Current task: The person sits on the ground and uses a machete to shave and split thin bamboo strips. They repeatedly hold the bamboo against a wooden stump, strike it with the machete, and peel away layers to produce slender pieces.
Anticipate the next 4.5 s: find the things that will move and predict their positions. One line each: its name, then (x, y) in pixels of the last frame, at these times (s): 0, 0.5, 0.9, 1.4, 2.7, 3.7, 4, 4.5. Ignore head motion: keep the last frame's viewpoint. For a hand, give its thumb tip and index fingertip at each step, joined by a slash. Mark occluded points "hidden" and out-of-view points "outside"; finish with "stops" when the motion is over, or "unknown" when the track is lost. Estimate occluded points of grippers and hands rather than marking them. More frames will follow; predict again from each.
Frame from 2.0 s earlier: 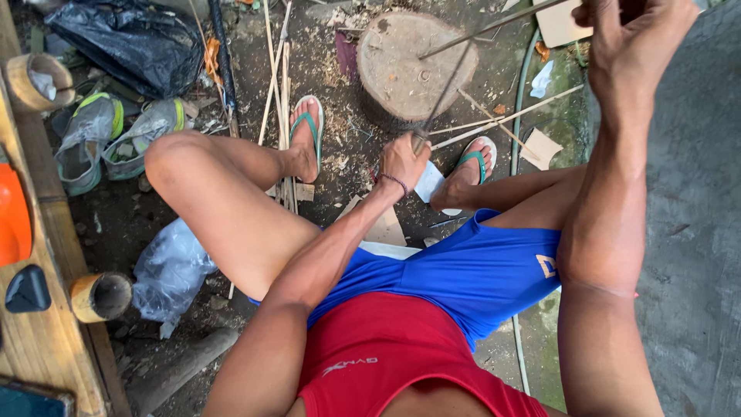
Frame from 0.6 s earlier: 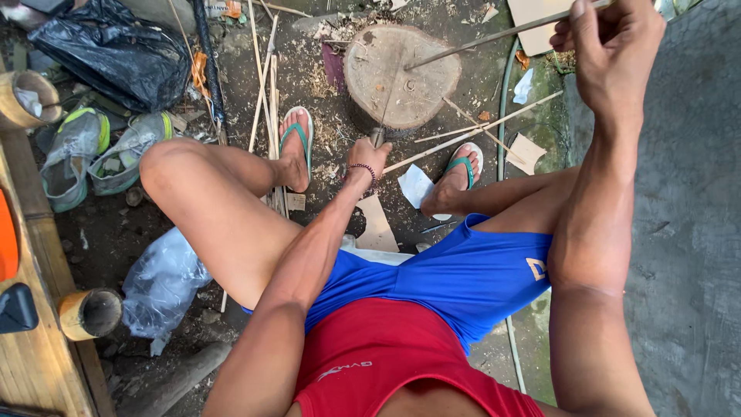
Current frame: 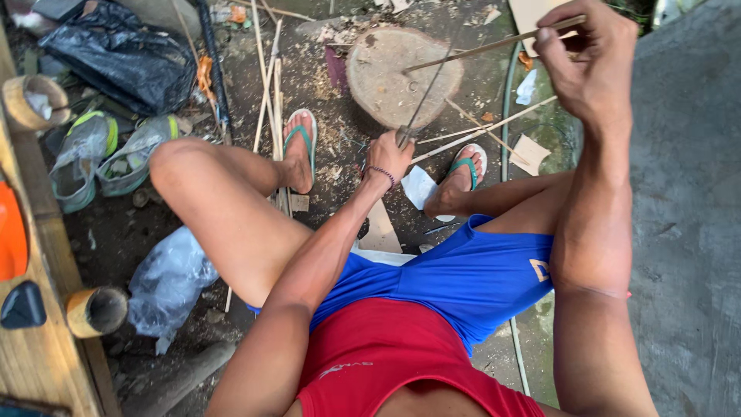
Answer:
machete with wooden handle: (424, 97) (390, 98) (391, 96) (408, 95) (389, 97) (387, 96) (381, 76) (336, 25)
thin bamboo strip: (496, 44) (492, 43) (494, 38) (505, 33) (574, 0) hidden hidden hidden
long pale bamboo strip: (482, 130) (482, 130) (482, 130) (482, 130) (482, 130) (482, 130) (482, 130) (444, 103)
left hand: (412, 139)/(405, 143) (390, 147)/(384, 153) (384, 141)/(382, 142) (409, 149)/(399, 150) (374, 148)/(365, 149) (381, 147)/(373, 154) (386, 104)/(367, 115) (370, 20)/(344, 15)
right hand: (549, 29)/(547, 26) (558, 28)/(548, 27) (560, 16)/(549, 18) (568, 10)/(562, 15) outside (460, 65)/(462, 33) (492, 109)/(500, 109) (413, 156)/(414, 143)

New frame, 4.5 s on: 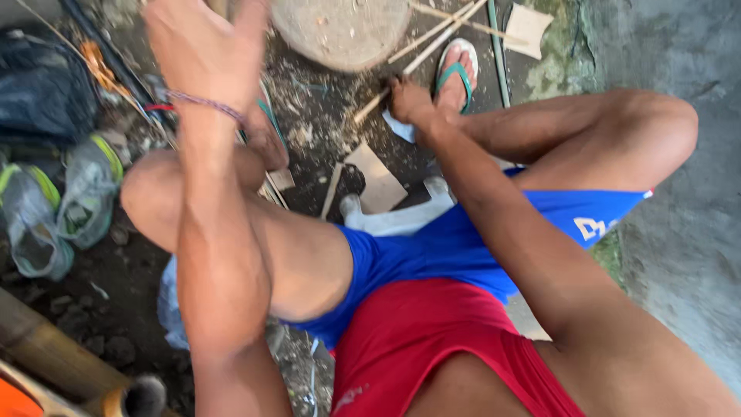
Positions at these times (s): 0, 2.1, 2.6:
machete with wooden handle: (218, 7) (264, 13) (302, 73)
long pale bamboo strip: (419, 60) hidden (709, 208)
left hand: outside (306, 73)/(299, 86) (336, 92)/(340, 101)

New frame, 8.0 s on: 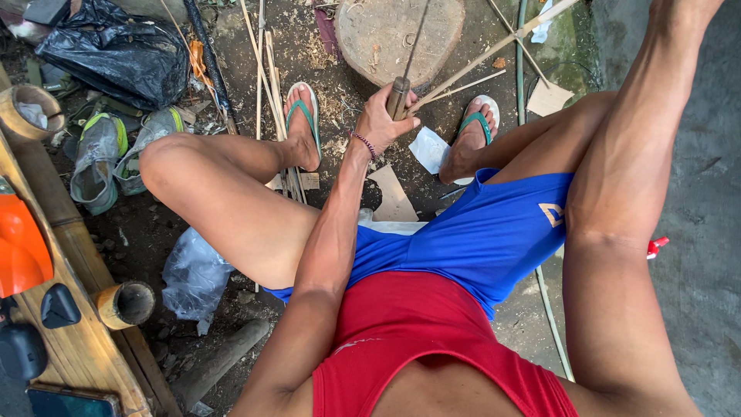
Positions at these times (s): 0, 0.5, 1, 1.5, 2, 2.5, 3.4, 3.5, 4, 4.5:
machete with wooden handle: (412, 52) (407, 49) (356, 37) (351, 36) (365, 45) (367, 90) (392, 97) (394, 101) (395, 109) (392, 87)
long pale bamboo strip: (509, 38) (521, 43) (471, 40) (423, 38) (533, 51) (528, 75) (528, 85) (533, 84) (545, 84) (521, 64)
left hand: (417, 121)/(406, 104) (417, 112)/(405, 98) (385, 82)/(370, 81) (373, 81)/(362, 82) (380, 92)/(363, 88) (380, 159)/(363, 163) (383, 170)/(366, 160) (381, 173)/(364, 160) (379, 169)/(363, 157) (375, 165)/(360, 148)

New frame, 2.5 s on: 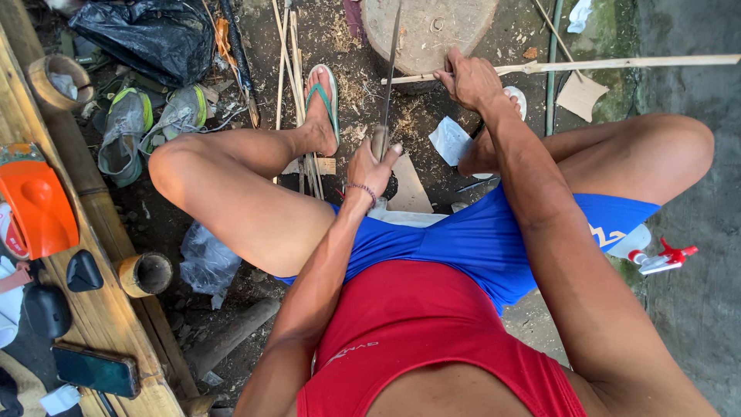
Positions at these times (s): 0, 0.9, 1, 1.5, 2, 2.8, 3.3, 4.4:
machete with wooden handle: (390, 75) (415, 84) (417, 88) (418, 96) (416, 73) (370, 59) outside outside
long pale bamboo strip: (562, 66) (561, 77) (566, 76) (579, 76) (555, 54) (576, 63) (643, 56) outside
left hand: (399, 147)/(382, 151) (401, 159)/(384, 148) (399, 162)/(383, 147) (397, 158)/(382, 144) (394, 153)/(379, 135) (397, 120)/(379, 126) (396, 68)/(360, 53) (389, 61)/(380, 36)
right hand: (432, 69)/(452, 65) (440, 72)/(448, 77) (441, 72)/(448, 77) (443, 73)/(448, 74) (428, 72)/(449, 72) (428, 45)/(444, 56) (407, 64)/(426, 64) (403, 47)/(426, 40)

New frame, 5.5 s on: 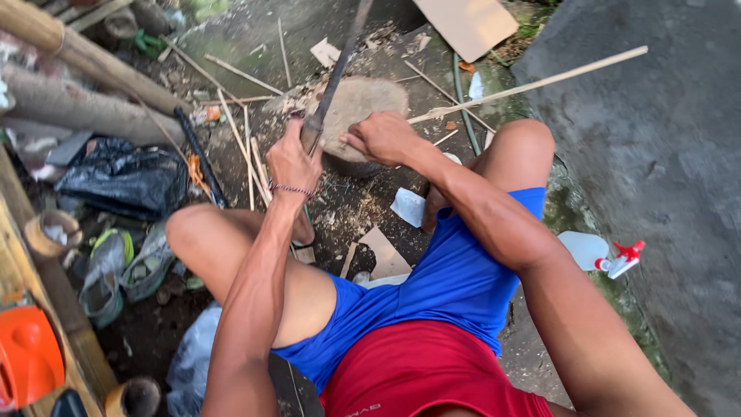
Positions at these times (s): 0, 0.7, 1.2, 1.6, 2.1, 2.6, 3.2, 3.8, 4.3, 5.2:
machete with wooden handle: (336, 72) (357, 116) (314, 165) (344, 158) (347, 162) (362, 166) (353, 168) (352, 162) (348, 163) (351, 157)
long pale bamboo strip: (498, 95) (477, 129) (462, 154) (454, 161) (459, 156) (469, 161) (493, 145) (487, 130) stops
left hand: (320, 141)/(307, 128) (341, 164)/(326, 150) (342, 177)/(340, 190) (372, 200)/(355, 204) (371, 208)/(353, 209) (368, 220)/(351, 216) (352, 225)/(336, 217) (351, 221)/(335, 213) (350, 214)/(333, 206) (356, 209)/(337, 203)
right hand: (343, 139)/(360, 142) (355, 151)/(371, 149) (363, 143)/(384, 156) (370, 146)/(382, 146) (374, 148)/(386, 154) (376, 151)/(393, 159) (374, 148)/(390, 148) (373, 149)/(390, 147) (373, 149)/(393, 147) (366, 146)/(388, 144)

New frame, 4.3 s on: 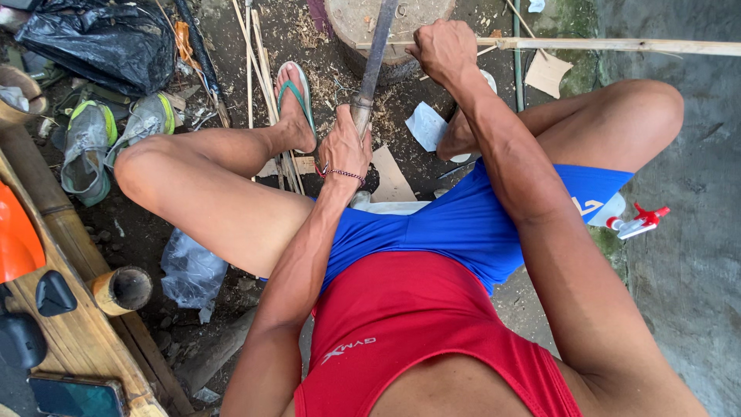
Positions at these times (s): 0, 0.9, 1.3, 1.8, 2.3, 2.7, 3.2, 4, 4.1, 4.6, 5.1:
machete with wooden handle: (374, 63) (378, 55) (380, 56) (379, 50) (378, 66) (373, 71) (353, 9) outside outside outside outside
long pale bamboo strip: (556, 44) (559, 44) (561, 32) (567, 31) (565, 24) (564, 29) outside outside outside outside outside
left hand: (366, 128)/(347, 115) (373, 123)/(352, 113) (365, 130)/(347, 119) (362, 129)/(345, 116) (361, 131)/(343, 119) (362, 133)/(342, 123) (352, 109)/(330, 95) (384, 80)/(362, 83) (392, 80)/(370, 85) (405, 67)/(381, 75) (398, 66)/(371, 60)
right hand: (405, 49)/(431, 51) (398, 43)/(425, 45) (401, 41)/(423, 38) (398, 43)/(424, 36) (397, 43)/(421, 37) (399, 41)/(420, 37) (395, 55)/(417, 47) outside outside unknown

